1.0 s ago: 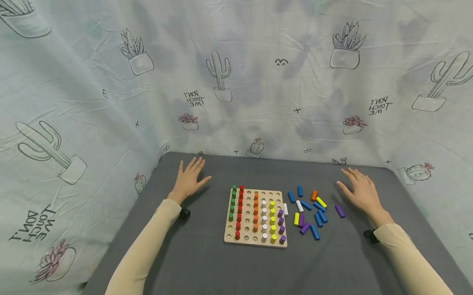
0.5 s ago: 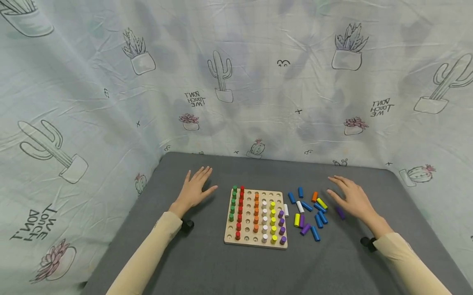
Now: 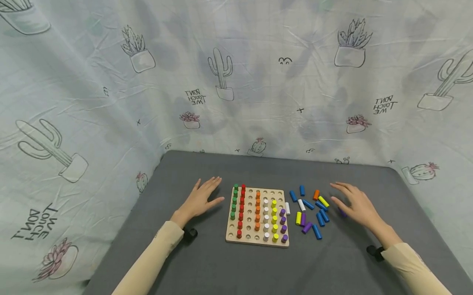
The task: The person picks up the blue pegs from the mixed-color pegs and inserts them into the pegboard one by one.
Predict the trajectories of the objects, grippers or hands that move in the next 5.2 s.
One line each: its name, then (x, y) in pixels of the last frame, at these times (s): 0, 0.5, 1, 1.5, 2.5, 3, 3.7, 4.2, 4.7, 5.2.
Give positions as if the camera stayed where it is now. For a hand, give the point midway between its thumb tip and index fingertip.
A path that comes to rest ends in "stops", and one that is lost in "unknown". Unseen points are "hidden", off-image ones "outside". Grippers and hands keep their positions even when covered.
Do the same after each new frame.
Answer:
blue cylindrical peg: (317, 232) (317, 232) (317, 232) (317, 232) (316, 232) (315, 231) (315, 227) (316, 224) (313, 214) (311, 206)
left hand: (219, 190) (223, 204) (226, 208) stops
right hand: (332, 195) (327, 206) (322, 221) (317, 230) (315, 234) (315, 234) (315, 230) (315, 227) (313, 217) (310, 209)

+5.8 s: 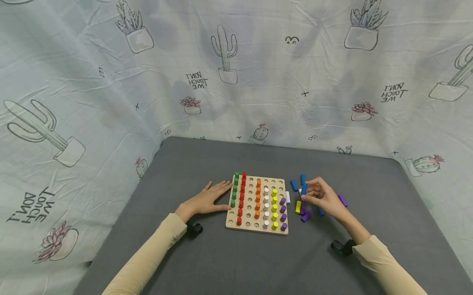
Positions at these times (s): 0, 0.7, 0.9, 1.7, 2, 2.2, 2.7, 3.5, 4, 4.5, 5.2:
blue cylindrical peg: (304, 189) (297, 180) (293, 177) (280, 176) (277, 175) (274, 175) (269, 174) (263, 173) (258, 174) (254, 176) (252, 175)
right hand: (304, 192) (298, 182) (294, 180) (281, 177) (277, 176) (274, 176) (269, 174) (262, 173) (256, 175) (253, 176) (251, 175)

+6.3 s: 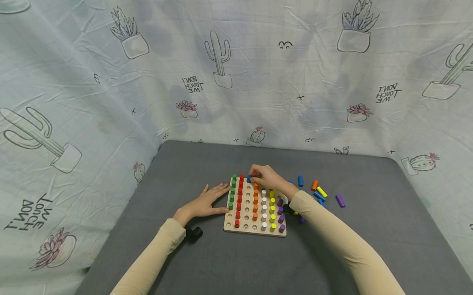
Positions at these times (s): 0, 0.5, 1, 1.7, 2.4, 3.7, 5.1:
right hand: (248, 180) (248, 178) (250, 175) (258, 170) (270, 170) (292, 173) (297, 179)

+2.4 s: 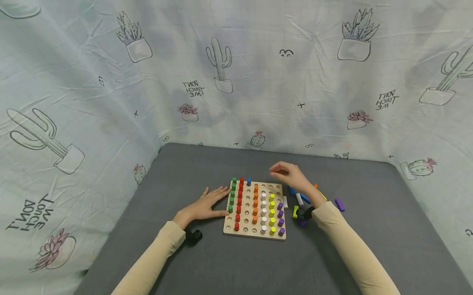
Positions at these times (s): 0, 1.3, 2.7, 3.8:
right hand: (270, 173) (292, 177) (296, 182) (297, 178)

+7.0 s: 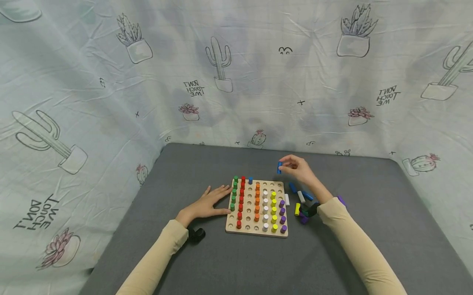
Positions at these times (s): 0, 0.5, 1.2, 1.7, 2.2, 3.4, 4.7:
blue cylindrical peg: (279, 167) (271, 170) (263, 173) (258, 174) (256, 176) (251, 186) (250, 186)
right hand: (278, 166) (270, 168) (262, 171) (258, 172) (253, 176) (249, 184) (249, 186)

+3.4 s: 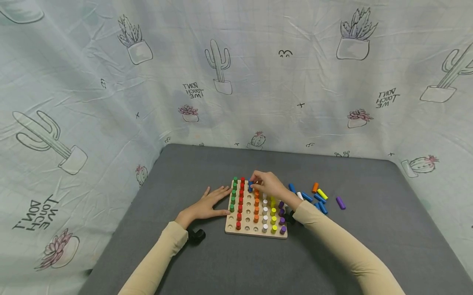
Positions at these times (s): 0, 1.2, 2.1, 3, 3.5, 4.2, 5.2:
right hand: (249, 186) (249, 188) (254, 182) (268, 180) (275, 181) (282, 183) (287, 187)

